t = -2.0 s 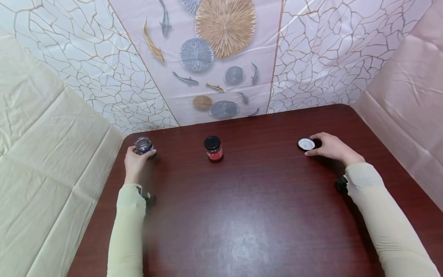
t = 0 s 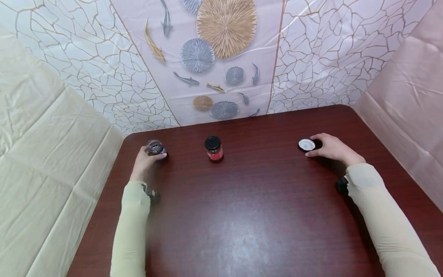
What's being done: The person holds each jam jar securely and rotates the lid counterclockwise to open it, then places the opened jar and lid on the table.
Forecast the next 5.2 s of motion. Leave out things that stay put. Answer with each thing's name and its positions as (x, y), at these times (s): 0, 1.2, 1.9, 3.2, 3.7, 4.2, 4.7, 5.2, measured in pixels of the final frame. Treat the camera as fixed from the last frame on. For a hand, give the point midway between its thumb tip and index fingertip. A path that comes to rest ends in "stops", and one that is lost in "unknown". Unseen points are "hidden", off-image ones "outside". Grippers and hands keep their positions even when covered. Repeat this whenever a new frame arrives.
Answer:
left hand: (164, 149) (164, 135) (187, 136) (213, 146) (219, 151) (223, 152) (224, 151) (227, 150)
right hand: (312, 146) (300, 137) (291, 140) (285, 144) stops

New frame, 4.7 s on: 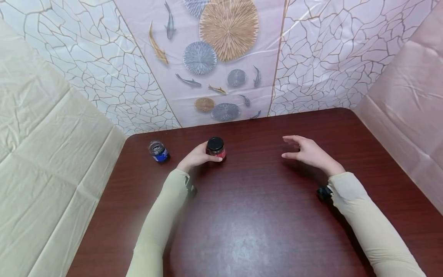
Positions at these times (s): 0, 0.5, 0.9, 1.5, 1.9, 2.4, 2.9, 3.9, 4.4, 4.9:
glass jam jar with red label: (217, 152) (221, 150) (222, 146) (221, 134) (220, 132) (222, 135) (223, 139) (228, 141) (231, 142) (235, 143)
black jar lid with white inside: (215, 143) (221, 142) (222, 137) (222, 125) (221, 122) (226, 126) (228, 131) (234, 134) (239, 136) (243, 136)
left hand: (225, 152) (228, 151) (229, 147) (229, 135) (228, 133) (231, 136) (232, 141) (237, 145) (240, 145) (244, 146)
right hand: (286, 146) (287, 145) (287, 145) (286, 144) (286, 143) (284, 138) (277, 133) (257, 131) (250, 133) (246, 138)

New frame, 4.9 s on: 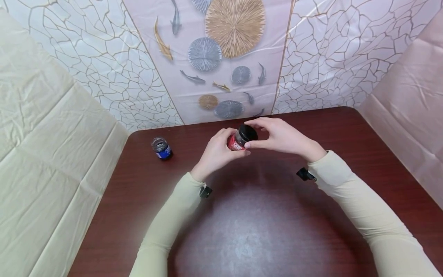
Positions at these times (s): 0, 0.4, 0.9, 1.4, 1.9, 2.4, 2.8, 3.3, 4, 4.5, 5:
left hand: (249, 144) (250, 145) (252, 147) (252, 146) (250, 146) (251, 148) (253, 149) (255, 149) (253, 146) (254, 149) (255, 150)

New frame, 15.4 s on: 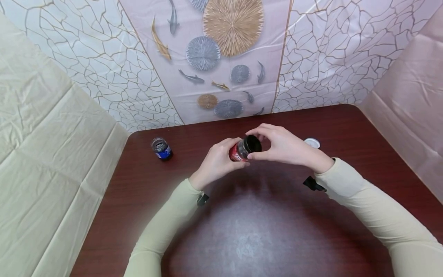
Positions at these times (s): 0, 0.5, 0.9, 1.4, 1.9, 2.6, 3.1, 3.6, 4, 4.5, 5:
black jar lid with white inside: (253, 144) (253, 143) (253, 142) (254, 142) (256, 140) (263, 131) (269, 124) (272, 125) (273, 128) (272, 136) (272, 140)
left hand: (250, 153) (250, 153) (250, 153) (248, 153) (247, 151) (244, 150) stops
right hand: (252, 147) (253, 146) (253, 146) (254, 145) (258, 141) (266, 131) (272, 125) (275, 126) (276, 128) (275, 135) (276, 140)

